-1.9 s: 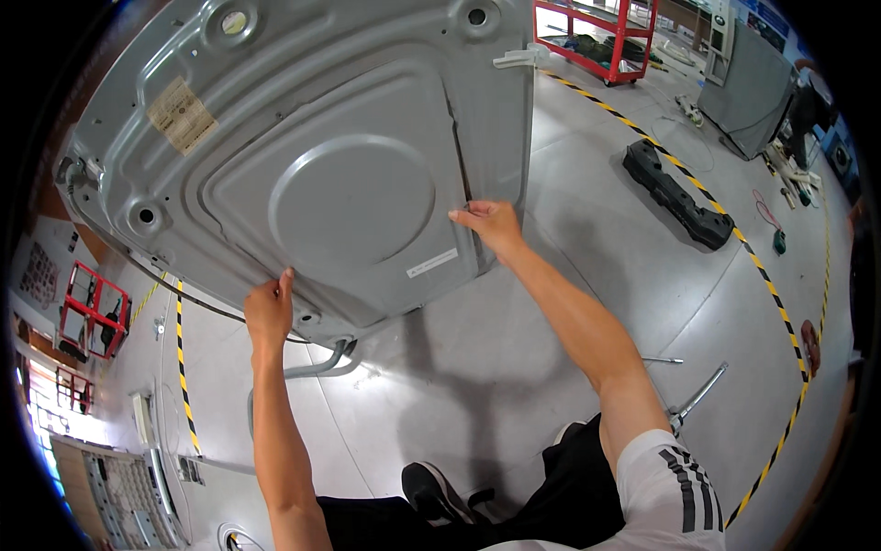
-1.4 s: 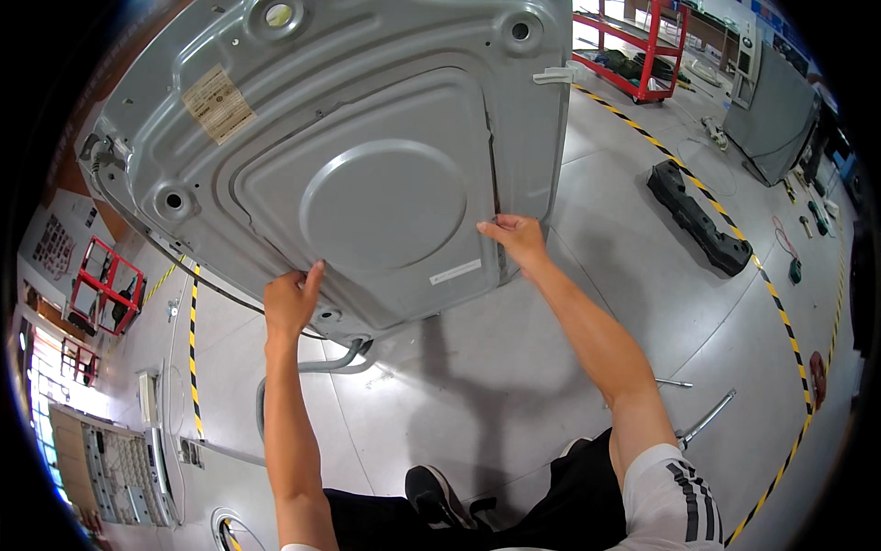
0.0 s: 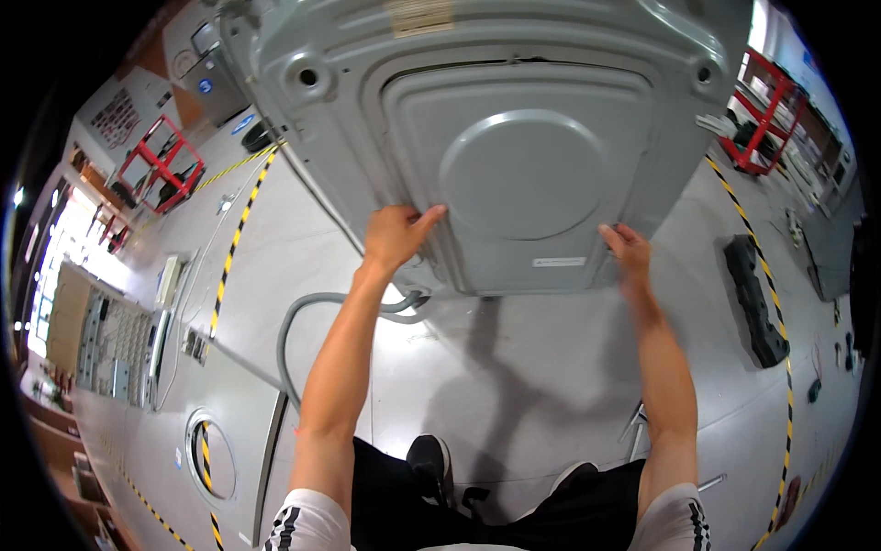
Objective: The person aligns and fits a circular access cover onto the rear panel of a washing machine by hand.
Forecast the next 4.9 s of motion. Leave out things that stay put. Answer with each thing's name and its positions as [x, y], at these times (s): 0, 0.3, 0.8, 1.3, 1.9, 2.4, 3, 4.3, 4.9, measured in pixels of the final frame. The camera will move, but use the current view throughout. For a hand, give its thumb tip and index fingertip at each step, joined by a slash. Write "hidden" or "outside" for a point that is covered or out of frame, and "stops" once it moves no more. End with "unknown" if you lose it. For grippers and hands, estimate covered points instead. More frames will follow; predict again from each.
gray metal access cover with embossed circle: [522, 182] [517, 180] [512, 182] [499, 195] [493, 200] [499, 212] [503, 205] [516, 174] [503, 174]
left hand: [443, 209]/[416, 234] [438, 211]/[411, 231] [436, 213]/[407, 239] [421, 218]/[394, 237] [411, 217]/[384, 238] [425, 243]/[400, 260] [426, 239]/[402, 250] [429, 201]/[407, 234] [415, 200]/[400, 227]
right hand: [601, 229]/[606, 226] [597, 226]/[602, 221] [595, 230]/[597, 225] [574, 244]/[576, 244] [562, 247]/[562, 251] [573, 251]/[573, 249] [578, 246]/[581, 243] [596, 222]/[602, 221] [590, 224]/[596, 223]

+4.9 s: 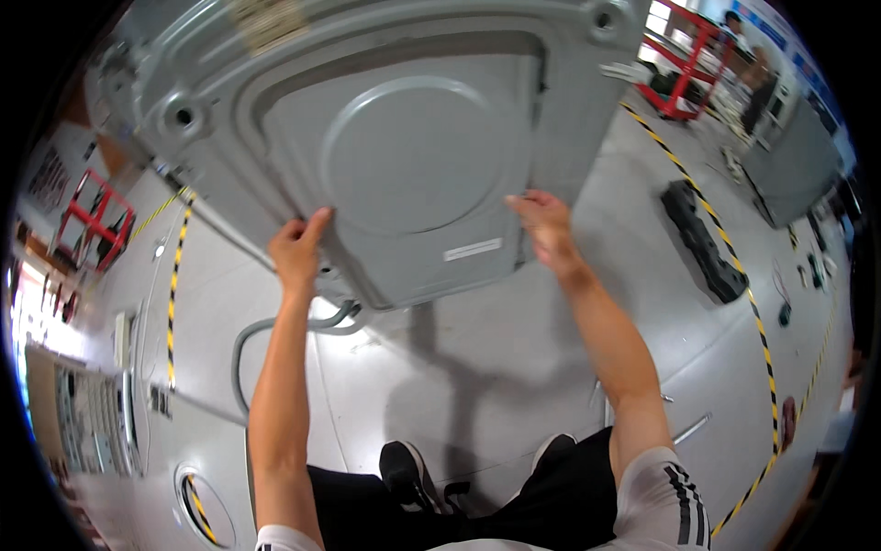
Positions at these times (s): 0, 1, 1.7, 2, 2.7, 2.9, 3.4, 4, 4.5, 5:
right hand: [513, 200]/[521, 197] [503, 215]/[511, 214] [502, 220]/[509, 219] [499, 217]/[508, 214] [498, 217]/[507, 213] [500, 211]/[508, 212] [499, 214]/[508, 214] [507, 217]/[513, 214] [508, 213]/[515, 210] [504, 215]/[508, 213]

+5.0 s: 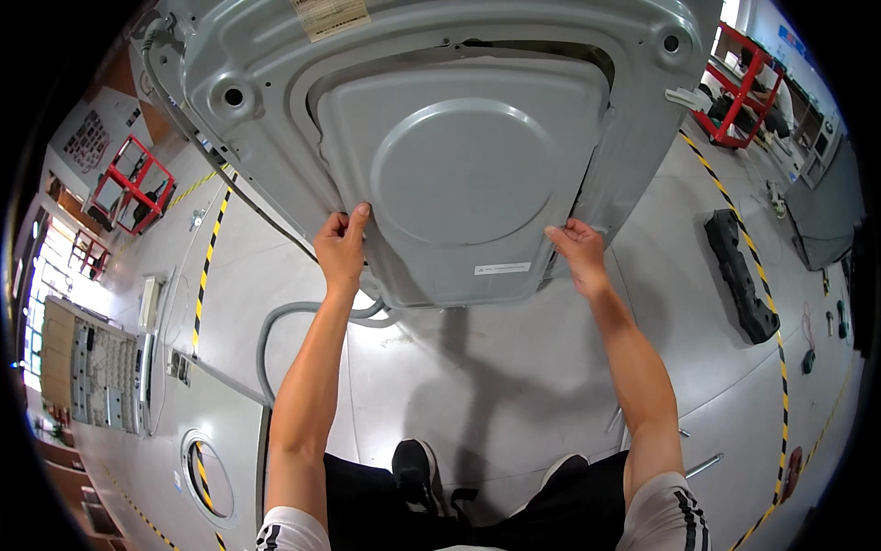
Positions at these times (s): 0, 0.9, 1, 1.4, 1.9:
gray metal access cover with embossed circle: [461, 179] [456, 180] [459, 188] [461, 184] [464, 209]
left hand: [366, 205]/[359, 234] [352, 202]/[343, 233] [358, 211]/[349, 242] [360, 213]/[354, 244] [371, 239]/[365, 265]
right hand: [552, 228]/[557, 226] [536, 238]/[540, 243] [542, 238]/[546, 243] [550, 235]/[554, 237] [553, 249]/[558, 247]

